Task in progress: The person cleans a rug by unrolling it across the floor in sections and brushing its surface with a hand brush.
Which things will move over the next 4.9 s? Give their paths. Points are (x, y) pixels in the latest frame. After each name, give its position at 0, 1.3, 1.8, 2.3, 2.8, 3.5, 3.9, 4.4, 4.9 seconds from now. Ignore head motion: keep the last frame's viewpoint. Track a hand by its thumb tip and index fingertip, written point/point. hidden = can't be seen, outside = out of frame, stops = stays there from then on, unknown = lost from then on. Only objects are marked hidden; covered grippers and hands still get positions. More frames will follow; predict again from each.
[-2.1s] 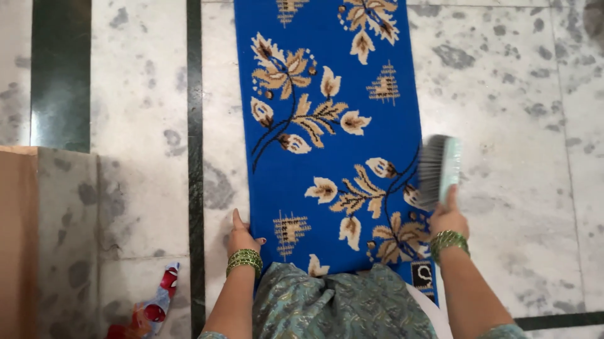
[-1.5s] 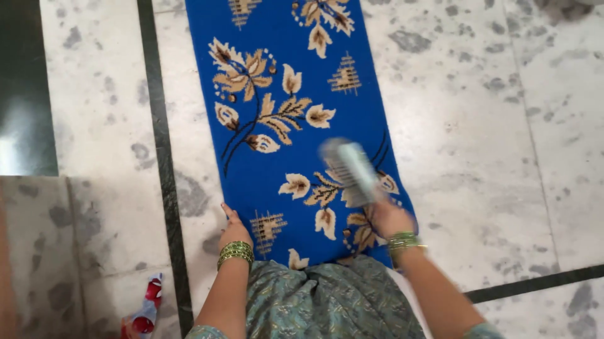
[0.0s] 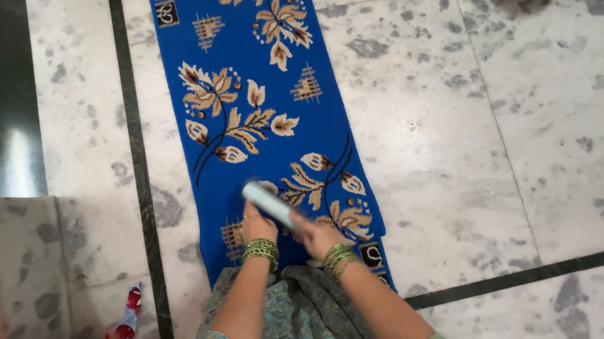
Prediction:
pale green hand brush with grey bristles: (271, 206) (294, 162) (281, 164) (273, 134) (233, 95) (189, 103) (293, 43) (269, 55) (255, 37)
left hand: (264, 221)/(248, 202) (255, 187)/(231, 163) (252, 170)/(221, 153) (264, 154)/(209, 141) (261, 150)/(208, 142) (245, 151)/(203, 132) (263, 153)/(213, 148) (265, 162)/(218, 154) (265, 155)/(215, 151)
right hand: (314, 231)/(307, 216) (334, 189)/(329, 178) (325, 176)/(313, 168) (312, 152)/(310, 146) (247, 121)/(247, 115) (207, 125)/(204, 122) (298, 69)/(300, 55) (283, 80)/(284, 65) (272, 56)/(268, 39)

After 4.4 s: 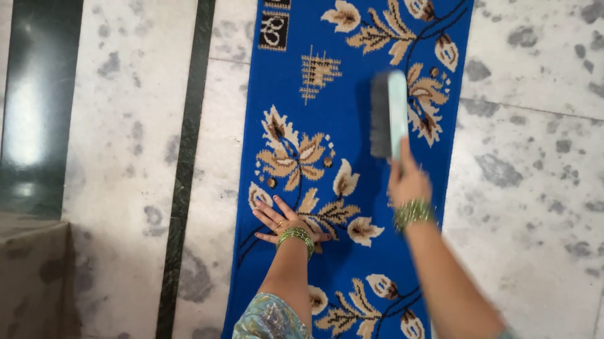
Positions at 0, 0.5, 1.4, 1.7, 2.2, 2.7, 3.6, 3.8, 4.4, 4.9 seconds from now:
pale green hand brush with grey bristles: (392, 119) (385, 87) (300, 153) (374, 106) (373, 137) (359, 163) (290, 97) (374, 85) (371, 137) (406, 171)
left hand: (326, 236)/(274, 199) (333, 239)/(273, 200) (328, 242)/(272, 200) (330, 239)/(269, 202) (327, 240)/(271, 203) (329, 239)/(273, 202) (328, 241)/(270, 200) (330, 240)/(268, 198) (333, 238)/(275, 197) (333, 231)/(272, 187)
right hand: (396, 164)/(405, 140) (396, 124)/(402, 98) (312, 197)/(312, 171) (379, 145)/(389, 123) (377, 182)/(384, 156) (358, 208)/(370, 174) (319, 126)/(315, 101) (381, 121)/(388, 93) (376, 177)/(385, 152) (401, 205)/(415, 183)

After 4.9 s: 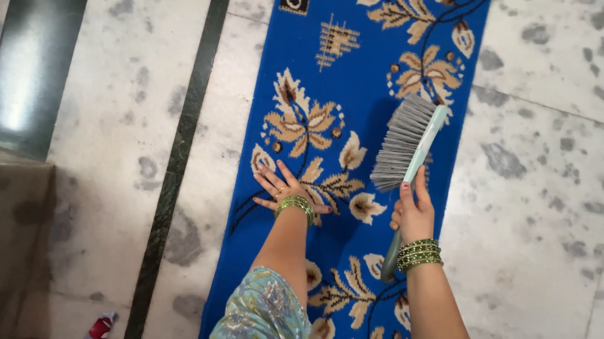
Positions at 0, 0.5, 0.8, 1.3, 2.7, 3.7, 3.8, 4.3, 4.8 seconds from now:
pale green hand brush with grey bristles: (412, 153) (429, 184) (418, 181) (424, 174) (417, 171) (412, 170) (406, 176) (333, 227) (321, 248)
left hand: (331, 209)/(275, 161) (310, 173)/(290, 147) (354, 187)/(351, 188) (400, 166)/(391, 164) (329, 148)/(328, 146) (279, 144)/(281, 145) (248, 151)/(251, 151) (82, 211)/(76, 208) (29, 233)/(30, 227)
right hand: (403, 185)/(418, 167) (415, 216)/(416, 215) (407, 203)/(388, 199) (413, 202)/(382, 199) (419, 200)/(374, 198) (418, 196)/(374, 191) (413, 205)/(369, 201) (351, 266)/(323, 268) (342, 292)/(314, 284)

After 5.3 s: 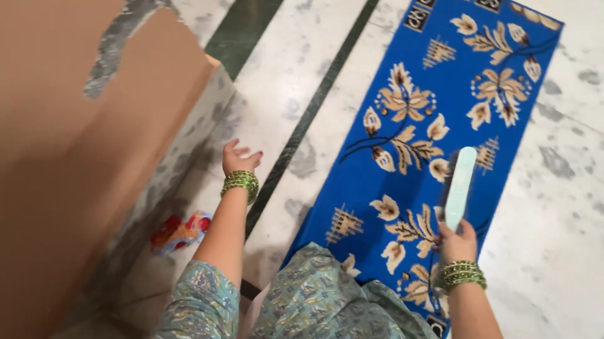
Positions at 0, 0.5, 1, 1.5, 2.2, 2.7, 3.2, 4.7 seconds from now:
pale green hand brush with grey bristles: (458, 190) (361, 205) (408, 225) (395, 219) (336, 227) (392, 220) (382, 228) (348, 199)
left hand: (256, 154)/(238, 144) (283, 188)/(275, 170) (308, 204)/(300, 189) (312, 239)/(306, 215) (316, 247)/(309, 224) (317, 247)/(308, 225) (315, 249)/(304, 226) (313, 251)/(303, 229)
right hand: (445, 222)/(450, 218) (356, 246)/(371, 229) (417, 264)/(429, 244) (403, 263)/(413, 240) (348, 267)/(355, 243) (387, 258)/(403, 240) (378, 266)/(397, 248) (356, 236)/(369, 218)

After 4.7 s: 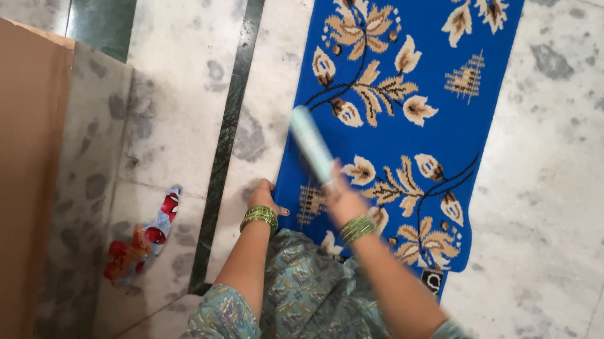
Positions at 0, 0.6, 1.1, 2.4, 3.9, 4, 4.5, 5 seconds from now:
pale green hand brush with grey bristles: (311, 148) (359, 134) (406, 146) (410, 139) (431, 142) (431, 138) (342, 124) (346, 124)
left hand: (287, 213)/(271, 191) (286, 213)/(269, 190) (325, 166)/(321, 147) (324, 145)/(315, 135) (288, 124)/(283, 123) (240, 119)/(236, 120) (116, 145)/(112, 140) (104, 161)/(92, 140)
right hand: (328, 187)/(339, 163) (371, 169)/(383, 146) (412, 177)/(403, 167) (413, 171)/(403, 179) (433, 175)/(423, 185) (434, 172)/(422, 180) (363, 162)/(355, 178) (365, 160)/(356, 178)

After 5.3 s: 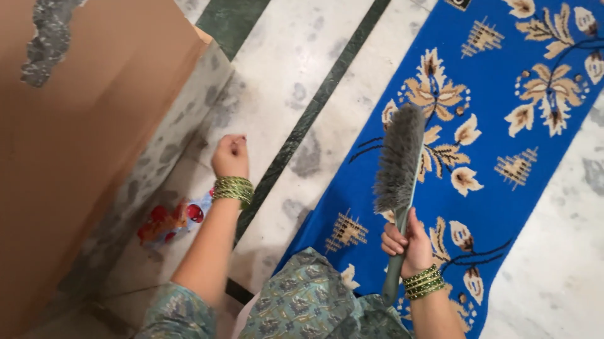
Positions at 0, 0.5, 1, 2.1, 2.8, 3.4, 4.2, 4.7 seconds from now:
pale green hand brush with grey bristles: (401, 169) (539, 267) (460, 197) (469, 204) (432, 232) (501, 238) (560, 223) (450, 153)
left hand: (243, 138)/(241, 132) (316, 218)/(313, 200) (345, 218)/(349, 210) (302, 169)/(303, 166) (289, 175)/(289, 179) (332, 189)/(327, 171) (373, 164)/(357, 141) (385, 199)/(362, 154)
right hand: (415, 208)/(402, 224) (508, 293)/(530, 295) (438, 235)/(462, 220) (459, 237)/(473, 222) (412, 265)/(434, 253) (491, 279)/(508, 260) (536, 252)/(558, 238) (454, 195)/(459, 178)

